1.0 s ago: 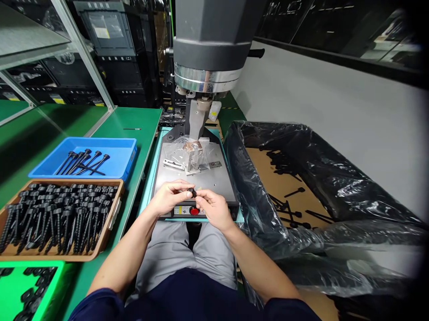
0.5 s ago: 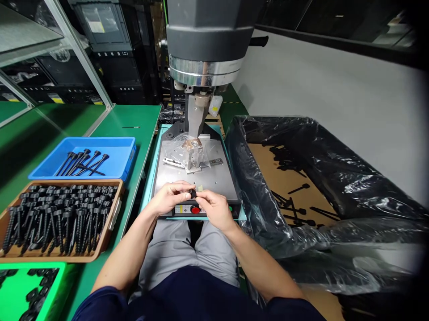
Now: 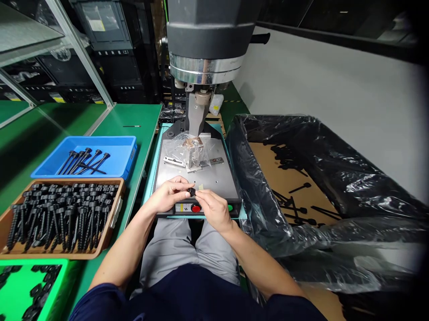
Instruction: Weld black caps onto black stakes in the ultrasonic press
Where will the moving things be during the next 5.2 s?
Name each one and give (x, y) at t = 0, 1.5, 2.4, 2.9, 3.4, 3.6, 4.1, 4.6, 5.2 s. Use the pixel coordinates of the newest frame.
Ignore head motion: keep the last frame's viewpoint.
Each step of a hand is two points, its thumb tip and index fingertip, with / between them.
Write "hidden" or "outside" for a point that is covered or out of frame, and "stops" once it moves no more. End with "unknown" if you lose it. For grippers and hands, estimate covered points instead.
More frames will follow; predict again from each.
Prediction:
black stake with cap: (192, 192) (199, 185) (196, 158) (195, 144) (191, 141) (192, 141) stops
left hand: (191, 194)/(196, 186) (197, 192)/(199, 183) (185, 144)/(184, 139) (190, 142)/(184, 135) (189, 138)/(181, 130) (189, 138)/(182, 130) (191, 140)/(184, 132) (181, 135)/(182, 137) (183, 140)/(180, 142)
right hand: (198, 197)/(192, 194) (200, 189)/(201, 183) (173, 174)/(171, 168) (198, 149)/(198, 143) (193, 140)/(191, 136) (194, 141)/(192, 138) (197, 153)/(201, 143) (215, 144)/(209, 141) (213, 148)/(206, 147)

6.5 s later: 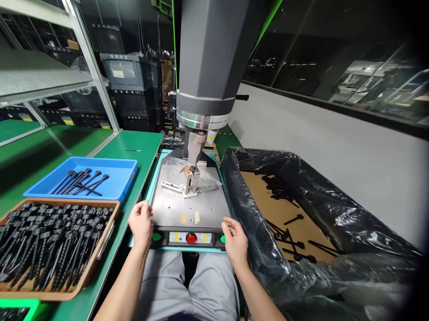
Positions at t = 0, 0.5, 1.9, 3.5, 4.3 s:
black stake with cap: (192, 169) (192, 169) hidden hidden (219, 218)
left hand: (147, 201)/(148, 202) (155, 236)/(148, 224) (193, 214)/(193, 205) (209, 204)/(205, 187) (207, 235)/(210, 226)
right hand: (223, 224)/(224, 219) (226, 239)/(236, 227) (231, 237)/(236, 227) (199, 187)/(199, 178) (212, 221)/(217, 213)

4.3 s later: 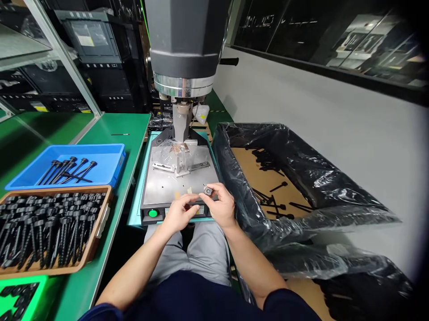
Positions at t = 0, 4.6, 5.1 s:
left hand: (198, 207)/(200, 199) outside outside

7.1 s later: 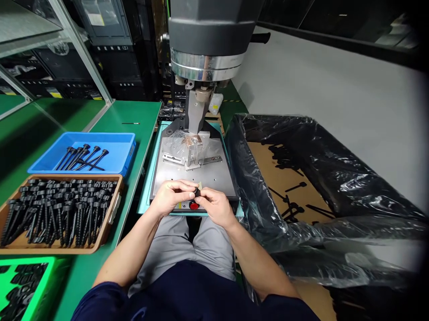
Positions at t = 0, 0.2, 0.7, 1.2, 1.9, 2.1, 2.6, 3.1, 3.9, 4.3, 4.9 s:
clear plastic film: (186, 147) (186, 147) (186, 147) (186, 147) (180, 149) (176, 148) (181, 152) (178, 152) (176, 153) stops
black stake: (198, 194) (198, 195) (198, 192) (202, 203) (181, 185) (191, 165) (197, 146) (193, 145) stops
small black cap: (197, 191) (198, 191) (198, 189) (199, 193) (196, 162) (195, 153) (199, 141) (193, 139) stops
left hand: (195, 196)/(194, 191) (196, 197)/(194, 191) (195, 198)/(196, 190) (189, 173)/(181, 163) (179, 152)/(177, 153) (174, 157)/(172, 154) (176, 155)/(170, 145) (177, 155)/(170, 145) (176, 158)/(169, 149) (170, 163)/(162, 153) (168, 169)/(160, 158)
right hand: (196, 197)/(197, 202) (196, 197)/(197, 204) (197, 195)/(198, 201) (198, 199)/(197, 186) (178, 171)/(175, 170) (193, 155)/(192, 150) (197, 144)/(195, 138) (194, 138)/(192, 135) (218, 151)/(211, 152) (210, 157)/(212, 157) (209, 169)/(211, 170)

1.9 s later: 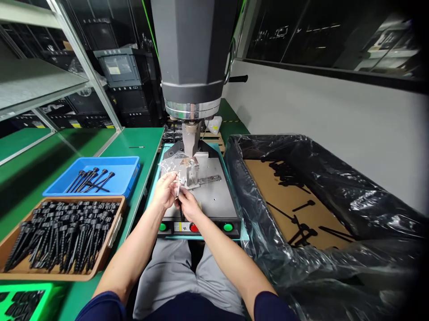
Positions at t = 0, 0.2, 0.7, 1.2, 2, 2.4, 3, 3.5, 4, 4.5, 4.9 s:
black stake: (180, 205) (189, 185) (194, 167) (191, 166) stops
small black cap: (193, 182) (192, 174) (195, 162) (191, 161) stops
left hand: (177, 174)/(175, 174) (172, 178)/(171, 176) (174, 177)/(170, 167) (174, 176)/(170, 167) (175, 179)/(169, 170) (170, 184)/(163, 174) (168, 189)/(161, 178) (166, 190)/(160, 181) (158, 198)/(149, 190) (155, 221)/(146, 211) (159, 226)/(153, 218)
right hand: (177, 191)/(175, 190) (191, 176)/(190, 171) (194, 166)/(193, 160) (192, 160)/(190, 157) (215, 171)/(208, 172) (207, 177)/(210, 177) (206, 189)/(209, 190) (204, 188)/(207, 188) (219, 202)/(225, 196) (233, 223)/(242, 214) unknown

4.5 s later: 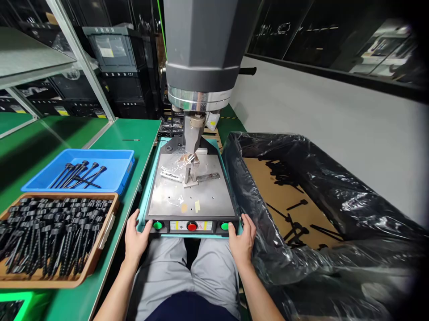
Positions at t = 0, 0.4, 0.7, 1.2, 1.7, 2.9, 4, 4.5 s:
clear plastic film: (181, 168) (181, 168) (181, 168) (181, 168) (181, 168) (170, 184) (189, 178) (181, 172)
black stake: (190, 163) (190, 163) (190, 163) (190, 163) (190, 163) (190, 163) (210, 168) (198, 209)
small black cap: (191, 158) (191, 158) (191, 158) (191, 158) (191, 158) (191, 158) (210, 164) (205, 180)
left hand: (150, 220)/(141, 209) (155, 225)/(148, 215) (155, 225)/(148, 216) (151, 221)/(147, 215) (153, 205)/(148, 199) (165, 181)/(166, 172) (176, 180)/(168, 166) (170, 171)/(162, 158)

